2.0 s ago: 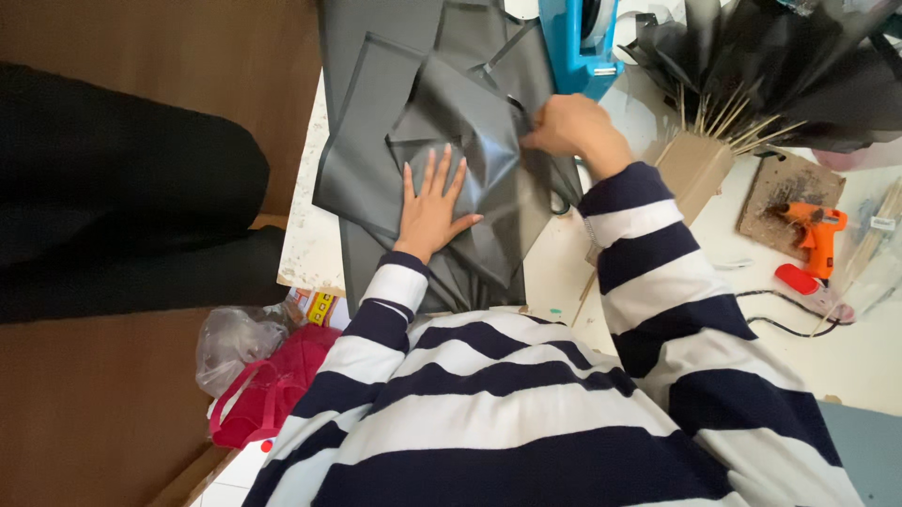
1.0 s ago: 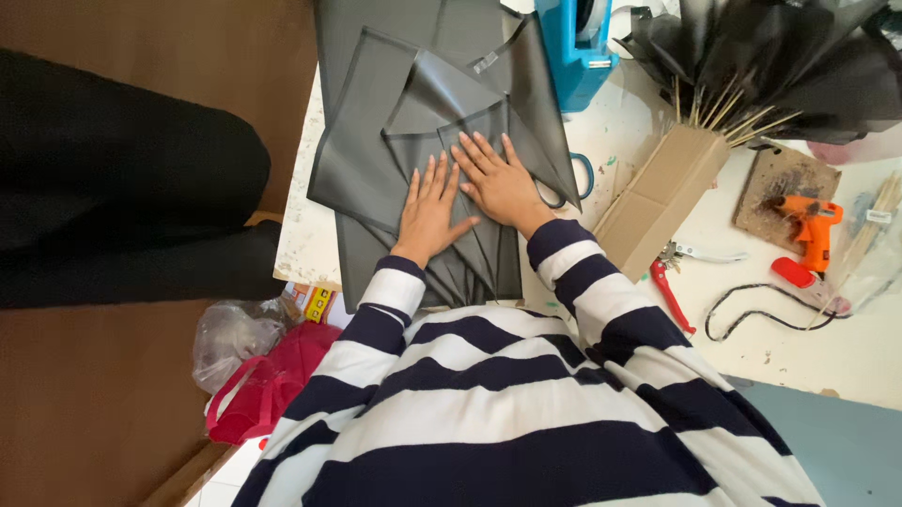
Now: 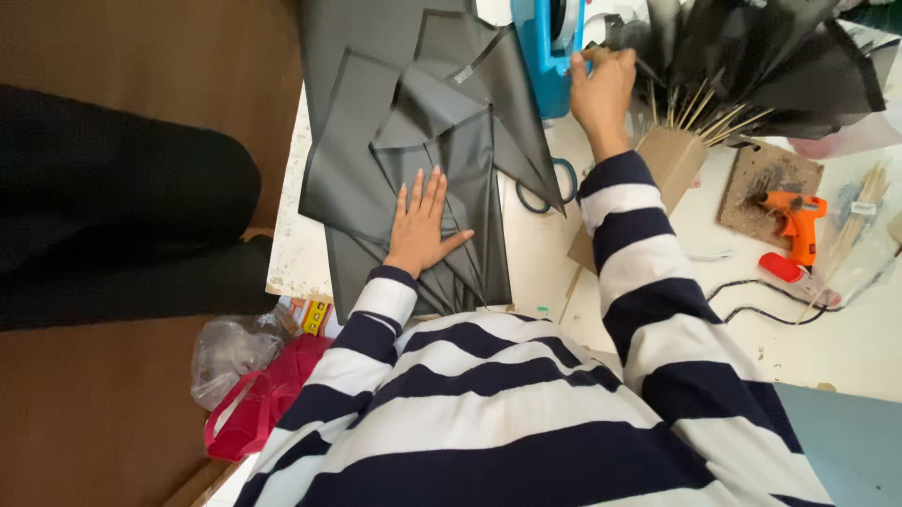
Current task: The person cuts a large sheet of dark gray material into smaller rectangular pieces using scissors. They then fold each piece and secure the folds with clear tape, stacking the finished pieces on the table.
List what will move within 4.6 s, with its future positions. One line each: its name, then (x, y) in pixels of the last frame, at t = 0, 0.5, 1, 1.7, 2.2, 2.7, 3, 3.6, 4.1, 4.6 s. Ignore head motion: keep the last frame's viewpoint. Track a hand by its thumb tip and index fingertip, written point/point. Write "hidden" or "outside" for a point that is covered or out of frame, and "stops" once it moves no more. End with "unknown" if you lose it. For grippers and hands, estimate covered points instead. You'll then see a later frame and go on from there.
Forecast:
left hand: (472, 231)/(443, 176) (472, 232)/(443, 177) (473, 231)/(443, 175) (471, 233)/(444, 175) (478, 228)/(443, 174) (453, 207)/(445, 165) (456, 208)/(442, 164) (460, 222)/(428, 164) (456, 224)/(440, 172) (458, 223)/(444, 174)
right hand: (578, 53)/(586, 49) (578, 90)/(577, 98) (440, 151)/(433, 131) (428, 142)/(453, 103) (575, 46)/(575, 65) (571, 87)/(567, 98) (591, 111)/(589, 107) (446, 188)/(456, 169) (443, 190)/(457, 179) (477, 188)/(493, 176)

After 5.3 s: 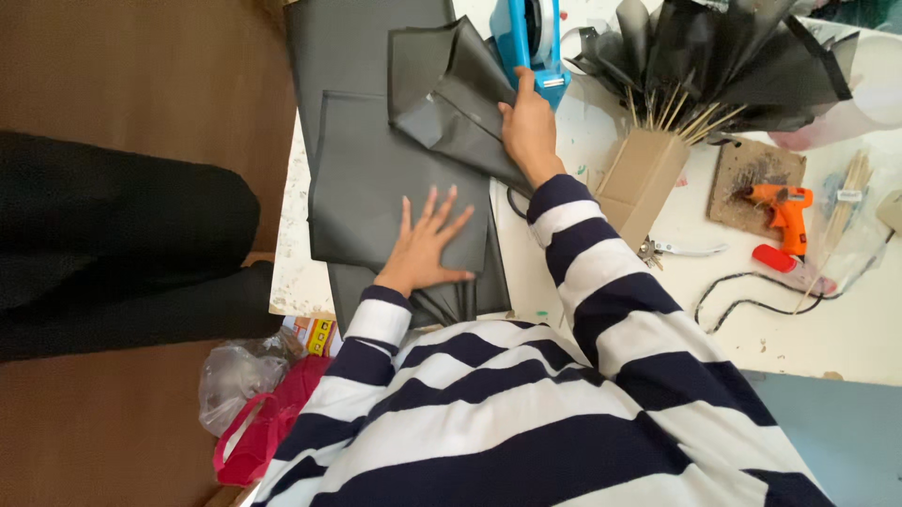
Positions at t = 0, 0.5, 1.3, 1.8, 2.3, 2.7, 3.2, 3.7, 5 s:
dark gray wrapping sheet: (462, 106) (454, 99) (422, 75) stops
dark gray wrapping sheet: (388, 183) (381, 178) (375, 162) (375, 167) (376, 174) (372, 177) (374, 177) (412, 148) (409, 140)
dark gray wrapping sheet: hidden hidden hidden hidden hidden hidden hidden (374, 223) (346, 237)
left hand: (470, 276)/(472, 209) (451, 235)/(464, 226) (413, 183)/(405, 163) (430, 198)/(422, 204) (433, 191)/(434, 191) (432, 195)/(435, 194) (435, 201)/(441, 196) (438, 209)/(438, 226) (391, 195)/(353, 172)
right hand: (505, 104)/(518, 71) (460, 162)/(460, 136) (454, 189)/(474, 197) (451, 181)/(452, 193) (469, 183)/(460, 188) (468, 184)/(479, 190) (457, 197)/(454, 203) (500, 147)/(481, 160) (456, 156)/(465, 118)

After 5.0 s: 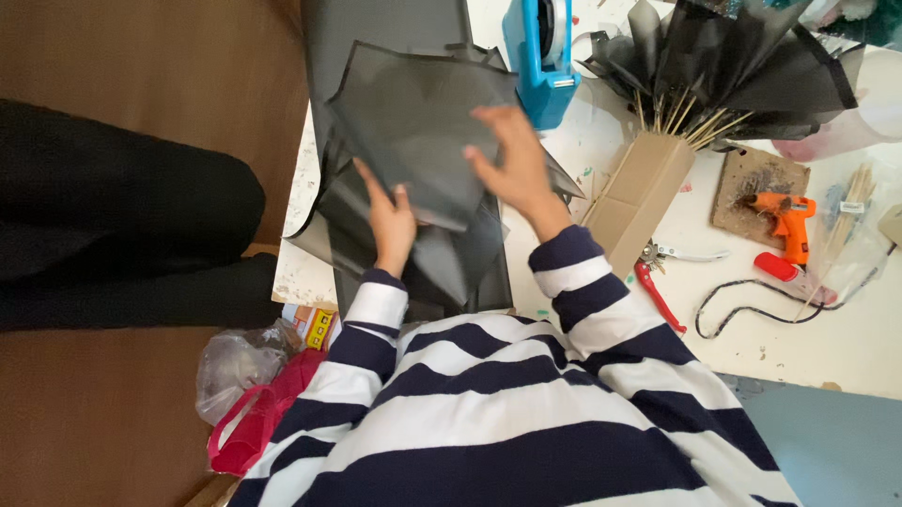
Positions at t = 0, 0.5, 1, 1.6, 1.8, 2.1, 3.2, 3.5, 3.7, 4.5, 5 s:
dark gray wrapping sheet: (420, 134) (435, 150) (435, 156) (441, 154) (445, 155) (456, 157) (474, 170) (474, 168) (473, 171) (470, 185) (466, 186)
left hand: (399, 188)/(363, 164) (458, 219)/(413, 170) (448, 212)/(442, 187) (447, 218)/(440, 185) (448, 215)/(437, 181) (452, 211)/(436, 176) (469, 231)/(443, 182) (472, 238)/(444, 180) (473, 242)/(444, 180) (476, 237)/(453, 190) (470, 244)/(453, 189)
right hand: (466, 149)/(476, 113) (445, 182)/(447, 190) (442, 202)/(442, 201) (463, 198)/(455, 167) (463, 203)/(458, 170) (467, 209)/(466, 176) (564, 66)/(568, 73) (565, 63)/(580, 80) (570, 89)/(575, 104) (477, 155)/(453, 111) (459, 164)/(456, 141)

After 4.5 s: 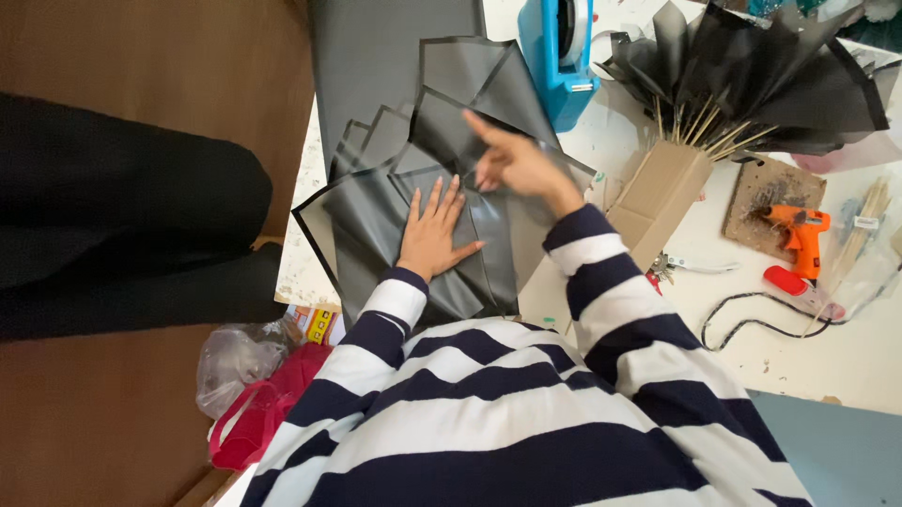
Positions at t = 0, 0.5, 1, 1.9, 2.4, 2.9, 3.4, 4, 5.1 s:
dark gray wrapping sheet: (482, 190) (478, 191) (478, 194) (477, 182) (454, 180) (448, 178) (451, 168) stops
left hand: (486, 244)/(464, 194) (480, 251)/(464, 194) (481, 254)/(464, 196) (482, 246)/(463, 190) (472, 244)/(468, 207) (478, 242)/(461, 202) (481, 240)/(453, 183) (480, 242)/(459, 189) (474, 210)/(461, 170)
right hand: (492, 162)/(469, 116) (471, 168)/(469, 144) (450, 176)/(460, 155) (569, 174)/(582, 166) (469, 166)/(477, 178) (465, 180)/(454, 176) (465, 199)/(462, 164) (464, 195)/(470, 160) (471, 187)/(475, 154)

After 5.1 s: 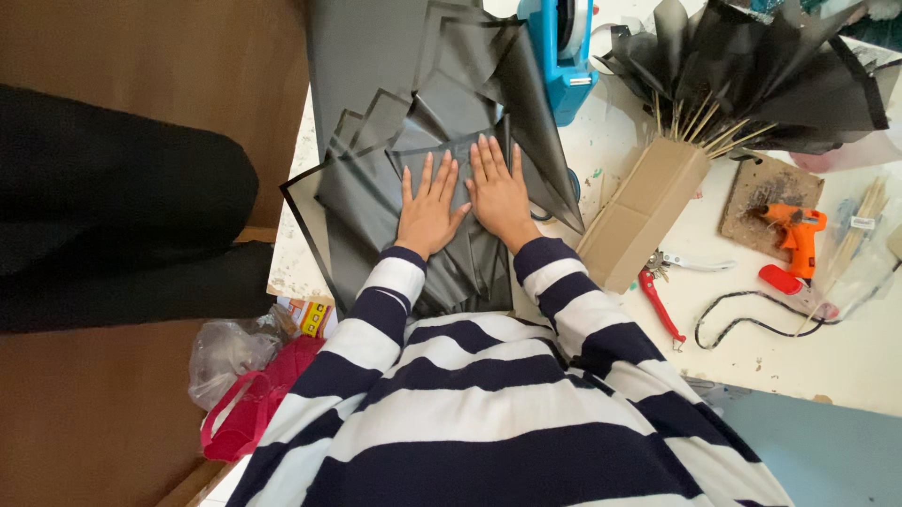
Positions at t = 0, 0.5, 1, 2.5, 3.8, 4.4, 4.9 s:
dark gray wrapping sheet: (454, 158) (457, 159) (456, 166) (488, 175) (474, 174) (474, 167) (468, 168)
left hand: (470, 202)/(457, 162) (471, 206)/(458, 165) (478, 215)/(451, 171) (462, 160)/(461, 161) (470, 207)/(459, 169) (476, 222)/(461, 171) (484, 237)/(477, 189)
right hand: (467, 180)/(472, 145) (475, 178)/(477, 147) (466, 151)/(473, 134) (477, 151)/(477, 158) (461, 157)/(474, 162) (528, 138)/(549, 118) (509, 161)/(524, 168)

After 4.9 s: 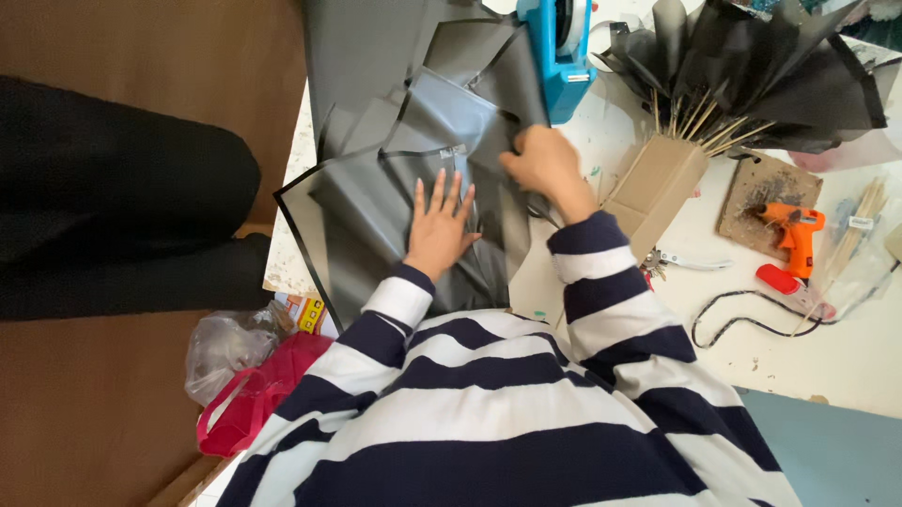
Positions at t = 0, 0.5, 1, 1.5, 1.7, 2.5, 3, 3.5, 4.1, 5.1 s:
dark gray wrapping sheet: (465, 166) (444, 171) (447, 165) (444, 165) (443, 164) (445, 167) (444, 165) (445, 168) (446, 168) (439, 170)
left hand: (481, 236)/(474, 188) (468, 221)/(453, 183) (474, 227)/(458, 186) (486, 244)/(459, 189) (483, 239)/(456, 188) (488, 250)/(462, 191) (478, 218)/(454, 171) stops
right hand: (506, 160)/(521, 168) (463, 156)/(458, 156) (465, 190)/(452, 162) (460, 186)/(453, 150) (462, 183)/(452, 151) (461, 190)/(451, 154) (460, 192)/(452, 156) (591, 67)/(600, 58) (580, 98)/(576, 105) (427, 154)/(426, 128)

